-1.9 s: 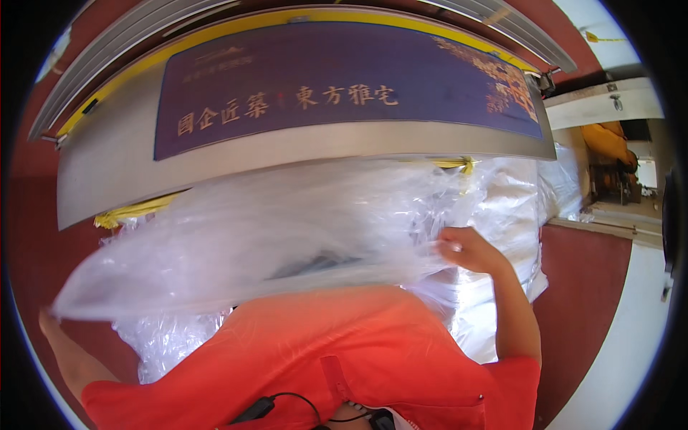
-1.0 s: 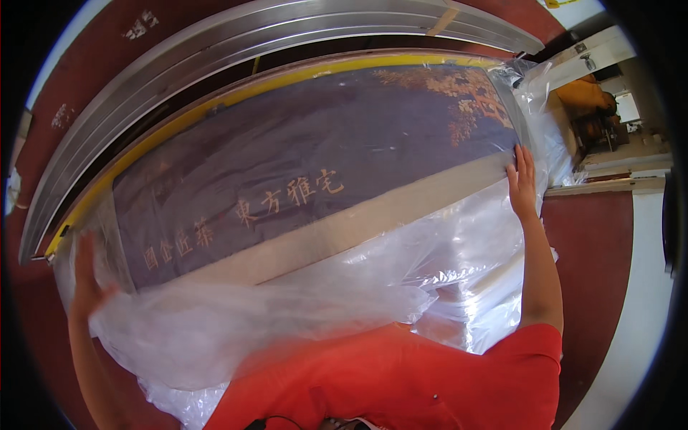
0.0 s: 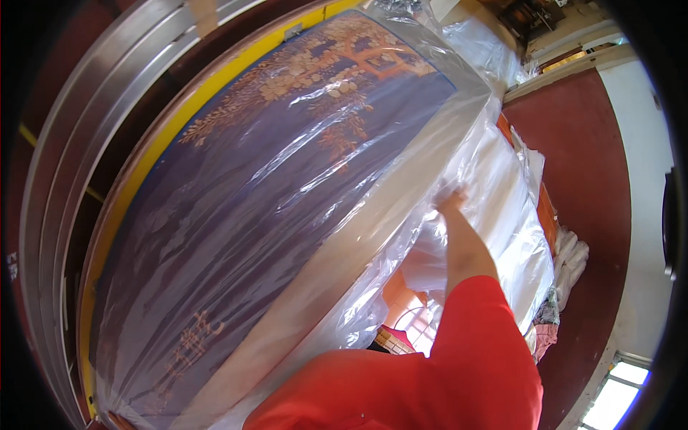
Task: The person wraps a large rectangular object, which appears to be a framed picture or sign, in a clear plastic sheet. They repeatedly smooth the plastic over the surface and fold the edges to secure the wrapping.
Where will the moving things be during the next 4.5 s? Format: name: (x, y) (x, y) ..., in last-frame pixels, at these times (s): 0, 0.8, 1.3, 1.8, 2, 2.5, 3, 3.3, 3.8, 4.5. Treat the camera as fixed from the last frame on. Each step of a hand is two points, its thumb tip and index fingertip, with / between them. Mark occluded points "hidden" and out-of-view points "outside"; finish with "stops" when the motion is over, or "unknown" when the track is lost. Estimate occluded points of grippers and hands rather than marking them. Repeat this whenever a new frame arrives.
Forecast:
clear plastic sheet: (312, 231) (324, 266) outside outside (244, 367) (189, 416) (190, 372) (187, 375) (189, 374) (206, 387)
left hand: (119, 413)/(107, 407) (98, 401)/(82, 389) outside unknown
right hand: (443, 194)/(449, 181) (478, 236)/(478, 234) (446, 421)/(431, 398) (643, 182)/(649, 152) (441, 296)/(429, 260) (222, 246)/(188, 204) (340, 106)/(339, 65) (337, 102)/(334, 61) (255, 300)/(200, 264) (169, 232)/(168, 216)

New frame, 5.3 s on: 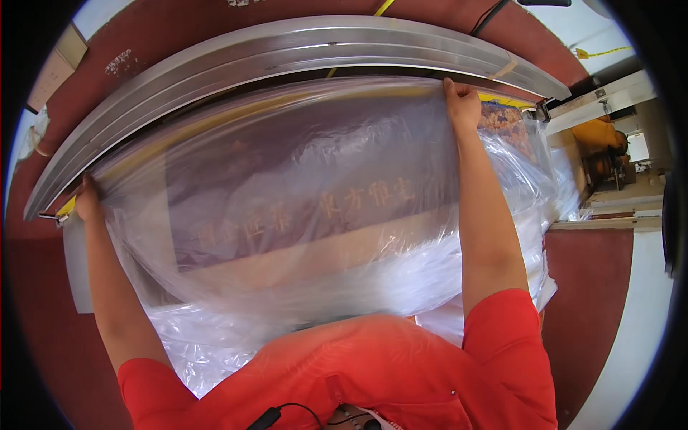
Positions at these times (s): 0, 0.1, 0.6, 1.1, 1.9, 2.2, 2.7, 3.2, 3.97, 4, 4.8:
clear plastic sheet: (301, 199) (294, 200) (301, 205) (291, 233) (310, 242) (299, 242) (258, 240) (263, 217) (246, 228) (247, 230) (311, 296)
left hand: (84, 175)/(88, 195) (82, 187)/(81, 201) (77, 186)/(87, 184) (88, 197)/(89, 188) (102, 272)/(99, 284) (94, 292)/(94, 300) (71, 251)/(75, 249) (90, 174)/(97, 188) (96, 242)/(103, 253) (97, 251)/(102, 262) (30, 170)/(42, 158)
right hand: (447, 80)/(454, 92) (449, 78)/(452, 89) (448, 82)/(447, 91) (373, 118)/(371, 119) (392, 182)/(419, 135) (404, 115)/(414, 96) (440, 93)/(440, 102) (453, 79)/(452, 87) (468, 76)/(466, 84) (477, 79)/(475, 88) (613, 166)/(622, 153)

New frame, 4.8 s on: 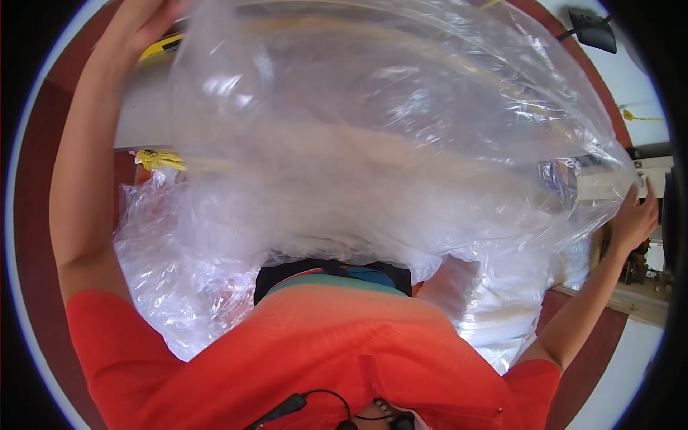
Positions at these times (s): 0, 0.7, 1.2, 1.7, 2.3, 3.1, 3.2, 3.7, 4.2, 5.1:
clear plastic sheet: (376, 150) (385, 165) (383, 181) (312, 194) (368, 160) (264, 197) (265, 194) (346, 219) (408, 197) (359, 182)
left hand: outside (321, 58)/(321, 39) outside outside (127, 101)/(124, 98) (141, 91)/(139, 97) (144, 84)/(142, 90) (132, 93)/(128, 96) (131, 93)/(127, 96) (119, 106)/(116, 109)
right hand: (631, 178)/(640, 172) (383, 184)/(370, 176) (493, 104)/(499, 92) (453, 267)/(440, 262) (555, 174)/(563, 167) (236, 236)/(230, 204) (172, 219)/(183, 197) (532, 280)/(531, 277) (611, 281)/(610, 283) (511, 169)/(523, 152)

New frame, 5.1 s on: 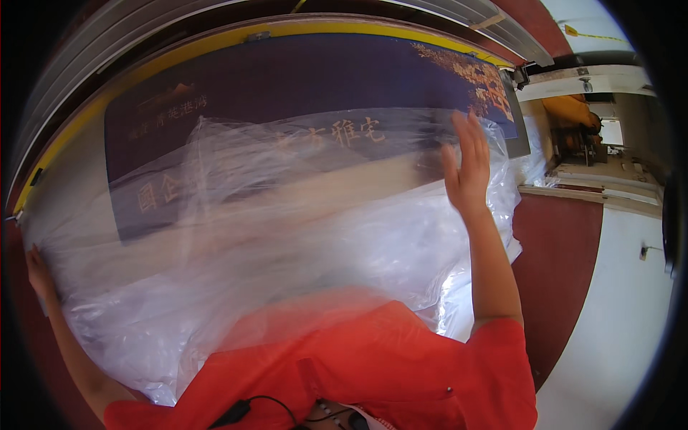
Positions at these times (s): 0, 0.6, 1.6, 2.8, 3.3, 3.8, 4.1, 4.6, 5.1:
clear plastic sheet: (274, 231) (270, 241) (257, 160) (268, 187) (273, 239) (352, 211) (323, 186) (214, 242) (199, 229)
left hand: (35, 249)/(34, 251) (25, 274)/(24, 265) (27, 172)/(29, 186) (72, 124)/(66, 111) (101, 155)/(98, 160) (38, 198)/(37, 203) (35, 213)/(31, 208) (38, 209)/(36, 211) (37, 224)/(37, 227)
right hand: (449, 145)/(461, 122) (450, 150)/(456, 151) (449, 38)/(455, 52) (371, 52)/(367, 54) (350, 214)/(354, 199) (597, 203)/(600, 194) (508, 154)/(521, 139) (494, 86)/(496, 68) (193, 355)/(171, 318)

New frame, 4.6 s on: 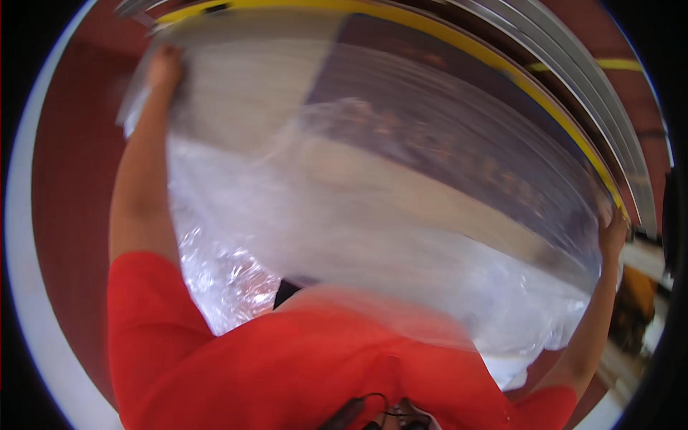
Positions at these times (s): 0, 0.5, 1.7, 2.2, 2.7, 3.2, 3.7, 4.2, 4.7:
clear plastic sheet: (360, 193) (330, 174) (464, 263) (448, 213) (460, 200) (446, 182) (431, 168) (436, 176) (455, 192)
left hand: (178, 48)/(172, 49) (172, 56)/(168, 60) (162, 53)/(157, 55) (153, 68)/(148, 72) (104, 82)/(114, 80) (158, 38)/(155, 45) (175, 24)/(165, 36) (159, 21)/(165, 27) (360, 12)/(344, 15)
right hand: (608, 216)/(616, 201) (272, 273)/(276, 226) (626, 342)/(628, 339) (592, 244)/(604, 244) (594, 186)/(597, 185) (606, 191)/(601, 195) (611, 178)/(606, 181) (609, 168)/(602, 171) (576, 161)/(569, 160)

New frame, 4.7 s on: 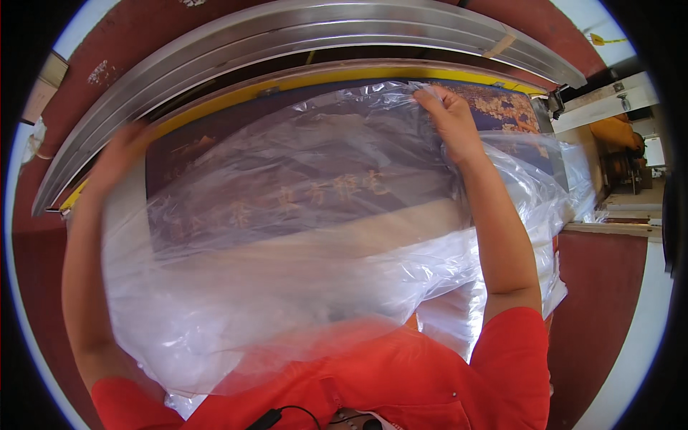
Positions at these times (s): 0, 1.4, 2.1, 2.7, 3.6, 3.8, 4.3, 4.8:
clear plastic sheet: (301, 231) (306, 244) (296, 268) (320, 258) (306, 231) (297, 234) (278, 207) (274, 211)
left hand: (153, 132)/(150, 138) (78, 237)/(76, 240) (79, 234)/(78, 237) (84, 228)/(83, 230) (65, 264)/(68, 259) (60, 282)/(65, 275) (66, 212)/(63, 217) (66, 204)/(72, 208)
right hand: (420, 97)/(414, 101) (537, 166)/(549, 154) (457, 261)/(452, 249) (518, 239)/(522, 250) (471, 102)/(474, 92) (473, 97)/(479, 93) (494, 70)/(494, 79) (501, 74)/(500, 82)

